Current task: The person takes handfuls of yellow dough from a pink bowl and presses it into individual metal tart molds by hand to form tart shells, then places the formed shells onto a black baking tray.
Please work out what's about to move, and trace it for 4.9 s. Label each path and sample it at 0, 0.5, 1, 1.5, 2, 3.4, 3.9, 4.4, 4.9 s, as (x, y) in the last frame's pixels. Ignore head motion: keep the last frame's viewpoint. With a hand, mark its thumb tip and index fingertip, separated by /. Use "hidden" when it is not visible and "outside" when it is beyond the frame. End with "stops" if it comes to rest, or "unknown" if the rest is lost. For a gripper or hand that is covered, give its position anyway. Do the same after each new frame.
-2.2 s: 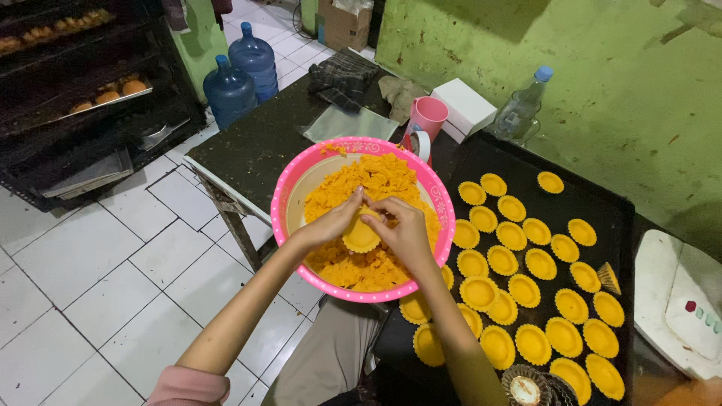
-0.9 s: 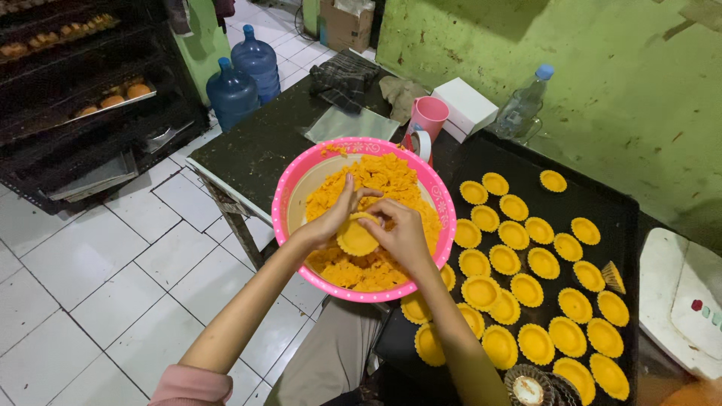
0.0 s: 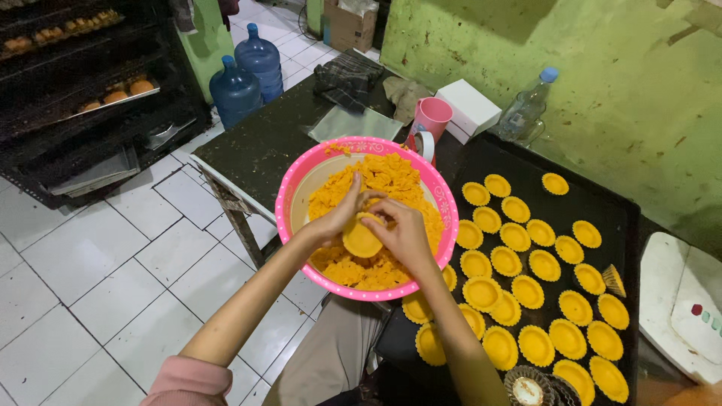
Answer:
fluted tart mold lined with yellow dough: (362, 237) (358, 244) (362, 234) (358, 234) (362, 234) (358, 215) (361, 224) (363, 238) (374, 227)
left hand: (357, 168)/(385, 193) (368, 178)/(386, 200) (351, 168)/(381, 190) (351, 169)/(380, 193) (351, 168)/(382, 193) (357, 174)/(374, 193) (378, 162)/(376, 194) (375, 180)/(376, 194) (383, 183)/(378, 204)
right hand: (362, 220)/(369, 216) (357, 225)/(364, 219) (367, 216)/(373, 213) (358, 220)/(366, 213) (365, 220)/(371, 216) (379, 206)/(374, 202) (384, 204)/(376, 207) (367, 216)/(368, 214) (394, 194)/(389, 189)

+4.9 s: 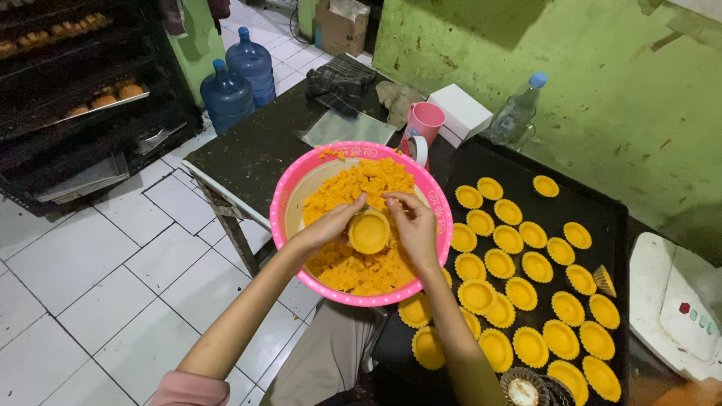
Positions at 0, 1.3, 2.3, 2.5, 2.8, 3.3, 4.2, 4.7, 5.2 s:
fluted tart mold lined with yellow dough: (369, 231) (359, 225) (357, 220) (354, 223) (360, 228) (362, 220) (526, 216) (550, 222) (550, 222)
left hand: (378, 187)/(373, 208) (364, 196)/(362, 205) (361, 196)/(363, 204) (360, 197)/(362, 207) (364, 199)/(366, 214) (364, 219)/(370, 200) (353, 191)/(367, 192) (377, 216)/(374, 205) (373, 248)/(376, 232)
right hand: (388, 198)/(383, 192) (375, 207)/(375, 204) (359, 233)/(369, 209) (367, 228)/(371, 208) (375, 210)/(372, 211) (389, 199)/(383, 192) (510, 216)/(537, 206) (571, 254)/(576, 232) outside/(538, 385)

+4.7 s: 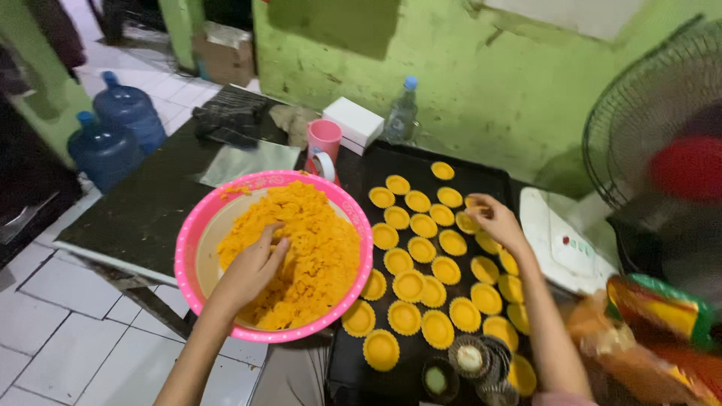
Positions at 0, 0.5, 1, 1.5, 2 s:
empty fluted metal tart mold: (469, 358) (471, 351) (463, 358) (451, 317) (225, 231)
left hand: (288, 237)/(285, 226) (295, 269)/(294, 252) (288, 260)/(288, 249) (273, 233)/(284, 231) (199, 211)/(220, 207)
right hand: (469, 215)/(467, 195) (467, 360)/(475, 336) (465, 346)/(474, 348) (466, 304)/(464, 295) (267, 247)/(260, 229)

